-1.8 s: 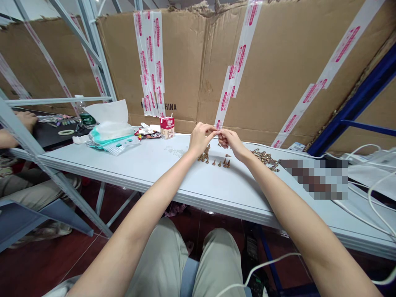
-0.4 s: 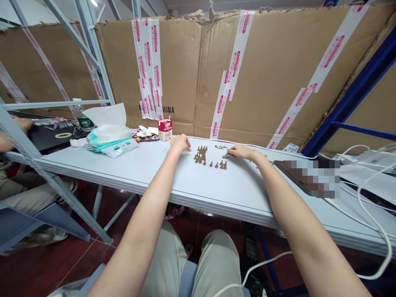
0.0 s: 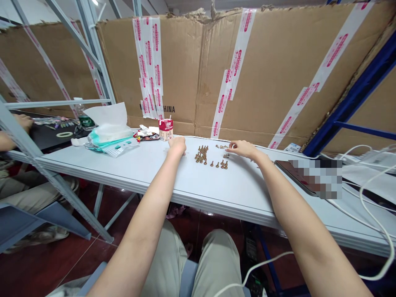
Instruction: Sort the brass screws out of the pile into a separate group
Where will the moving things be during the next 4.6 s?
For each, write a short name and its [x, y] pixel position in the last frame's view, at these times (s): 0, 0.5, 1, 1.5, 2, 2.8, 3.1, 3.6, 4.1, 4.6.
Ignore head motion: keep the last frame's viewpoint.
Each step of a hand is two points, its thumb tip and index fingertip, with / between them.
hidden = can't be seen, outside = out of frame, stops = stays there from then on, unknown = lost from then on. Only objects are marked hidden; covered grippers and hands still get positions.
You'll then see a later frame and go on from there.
small brass screw: [212, 163] [212, 163] [212, 163] [212, 163] [215, 141] [214, 140] [214, 140] [215, 138] [213, 136] [215, 134]
right hand: [227, 151]/[230, 151] [233, 154]/[232, 153] [216, 158]/[214, 155] [211, 164]/[211, 162] [214, 143]/[217, 143] [215, 140]/[217, 142] [213, 140]/[216, 142] [214, 136]/[216, 139] [213, 137]/[213, 136] [214, 135]/[214, 136]

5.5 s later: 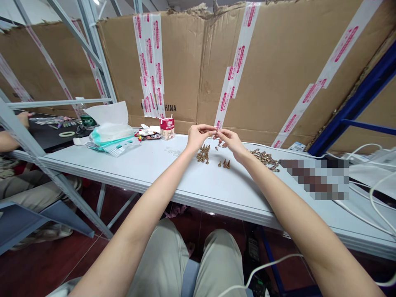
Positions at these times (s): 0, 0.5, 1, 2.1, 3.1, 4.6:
right hand: [217, 131]/[215, 135] [219, 128]/[220, 137] [221, 128]/[221, 137] [224, 125]/[226, 137] [220, 128]/[227, 138] [221, 128]/[223, 139]

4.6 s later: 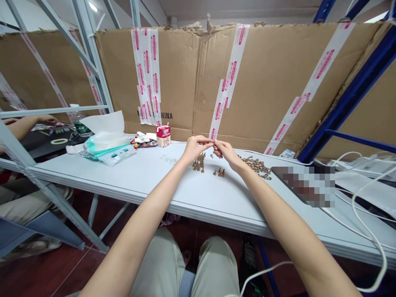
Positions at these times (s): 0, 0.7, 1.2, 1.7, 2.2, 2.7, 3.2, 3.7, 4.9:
left hand: [214, 144]/[215, 142] [211, 145]/[215, 145] [213, 143]/[215, 142] [213, 144]/[217, 141] [214, 145]/[214, 145] [214, 146]/[215, 147] stops

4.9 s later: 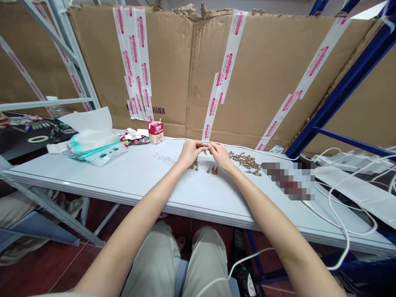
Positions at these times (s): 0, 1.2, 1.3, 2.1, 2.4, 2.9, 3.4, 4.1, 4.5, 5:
small brass screw: [207, 146] [206, 146] [207, 146] [222, 151] hidden hidden hidden hidden hidden hidden
left hand: [209, 148]/[209, 149] [206, 146]/[204, 152] [207, 146]/[205, 151] [201, 143]/[200, 144] [200, 145]/[199, 147] [199, 147]/[198, 149] [197, 148]/[203, 148] [196, 149]/[204, 149] stops
right hand: [207, 144]/[209, 153] [208, 143]/[207, 153] [209, 143]/[208, 152] [221, 149]/[226, 158] [238, 157]/[240, 161] [274, 160]/[268, 161] [299, 163]/[284, 164] [298, 171]/[285, 175] [296, 173]/[283, 174] [299, 189]/[295, 167]

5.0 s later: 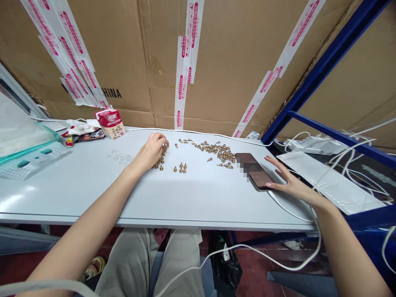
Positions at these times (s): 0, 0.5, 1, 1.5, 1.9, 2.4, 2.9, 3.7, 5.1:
small brass screw: [184, 169] [184, 169] [184, 169] [184, 169] [184, 169] [184, 169] [184, 168] [183, 157] [183, 152]
left hand: [159, 147]/[170, 146] [158, 148]/[169, 147] [157, 149]/[170, 147] [135, 141]/[149, 137] [126, 143]/[141, 135] [131, 148]/[143, 144] [143, 156]/[144, 153] [168, 141]/[168, 143] [183, 151]/[182, 147]
right hand: [266, 182]/[265, 158] [264, 172]/[265, 154] [267, 187]/[265, 160] [266, 183]/[266, 160] [256, 163]/[256, 148] [195, 169]/[191, 160] [185, 167]/[184, 165] [185, 157]/[184, 155] [185, 152]/[185, 151]

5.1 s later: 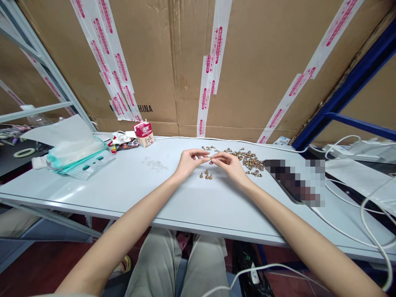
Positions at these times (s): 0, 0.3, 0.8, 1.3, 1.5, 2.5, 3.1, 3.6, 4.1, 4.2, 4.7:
left hand: [211, 158]/[209, 154] [212, 159]/[211, 158] [212, 158]/[213, 156] [214, 162]/[215, 161] [215, 161]/[216, 158] [215, 162]/[216, 165] stops
right hand: [213, 160]/[212, 158] [214, 159]/[214, 159] [216, 158]/[214, 157] [217, 157]/[219, 167] [218, 155]/[221, 166] [216, 159]/[218, 168] stops

